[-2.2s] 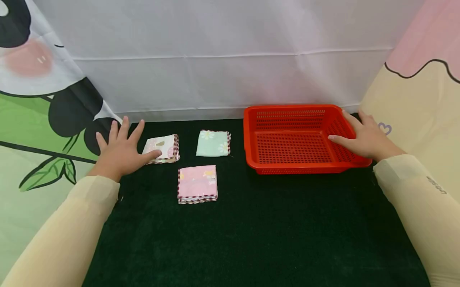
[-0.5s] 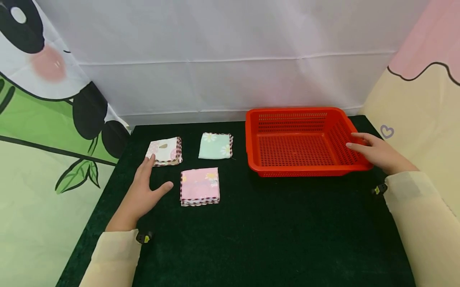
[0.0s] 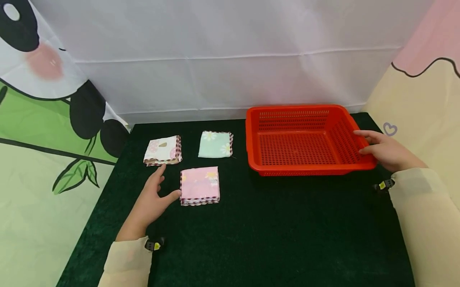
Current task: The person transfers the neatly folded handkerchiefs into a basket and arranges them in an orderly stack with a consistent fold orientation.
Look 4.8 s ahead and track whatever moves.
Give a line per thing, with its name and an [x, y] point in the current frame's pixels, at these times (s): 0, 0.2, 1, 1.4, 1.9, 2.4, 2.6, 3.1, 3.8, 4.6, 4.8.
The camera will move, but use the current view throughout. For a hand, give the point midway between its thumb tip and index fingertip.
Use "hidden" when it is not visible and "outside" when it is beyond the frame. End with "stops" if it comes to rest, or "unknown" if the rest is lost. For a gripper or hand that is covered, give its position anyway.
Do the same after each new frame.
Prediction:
pink folded handkerchief: [200, 185] [200, 185] [200, 185] [200, 185] [201, 184] [202, 184] [202, 183] [203, 183] [202, 179] [206, 172] [208, 171]
left hand: [166, 176] [170, 177] [179, 180] [180, 179] [184, 180] [187, 178] [187, 177] [186, 176] [186, 173] [189, 166] [191, 165]

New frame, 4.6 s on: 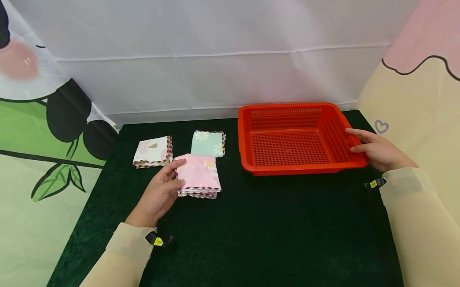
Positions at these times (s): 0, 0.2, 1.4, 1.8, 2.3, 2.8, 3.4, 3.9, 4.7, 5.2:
pink folded handkerchief: [198, 174] [200, 173] [221, 159] [229, 153] [242, 147] [252, 142] [266, 138] [270, 132] [278, 133] [284, 130]
left hand: [180, 168] [182, 166] [202, 153] [210, 147] [223, 139] [233, 134] [250, 130] [256, 125] [270, 126] [276, 121]

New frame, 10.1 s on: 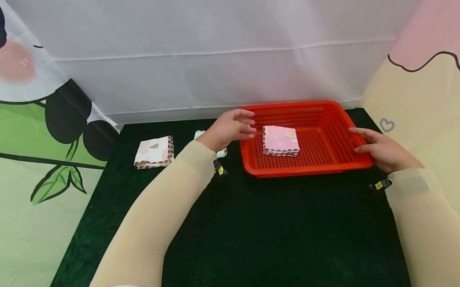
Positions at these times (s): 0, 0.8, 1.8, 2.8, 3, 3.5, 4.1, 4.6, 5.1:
left hand: [246, 122] [199, 132] [144, 137] [134, 150] [133, 150] [130, 149] [133, 146] [139, 143] [141, 144]

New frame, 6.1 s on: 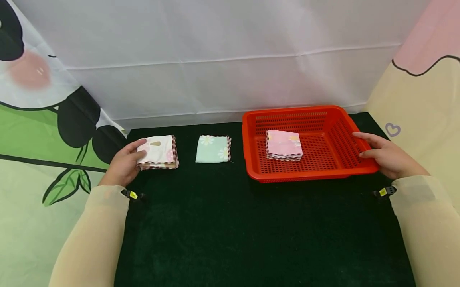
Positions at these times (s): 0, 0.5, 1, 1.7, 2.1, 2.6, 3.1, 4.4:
white patterned folded handkerchief: [157, 151] [158, 150] [161, 152] [168, 148] [176, 148] [189, 147] [205, 148] [240, 153]
left hand: [141, 144] [141, 142] [143, 145] [149, 141] [157, 140] [171, 140] [185, 142] [222, 143]

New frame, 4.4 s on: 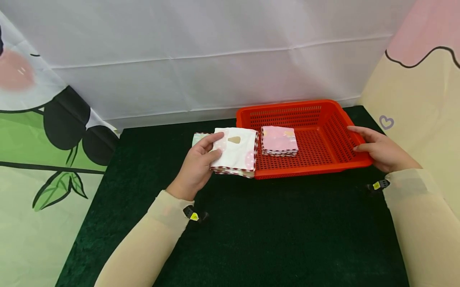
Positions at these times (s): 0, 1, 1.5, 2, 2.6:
white patterned folded handkerchief: [234, 151] [250, 141] [259, 136] [265, 135] [275, 131]
left hand: [216, 141] [231, 132] [240, 127] [247, 125] [257, 123]

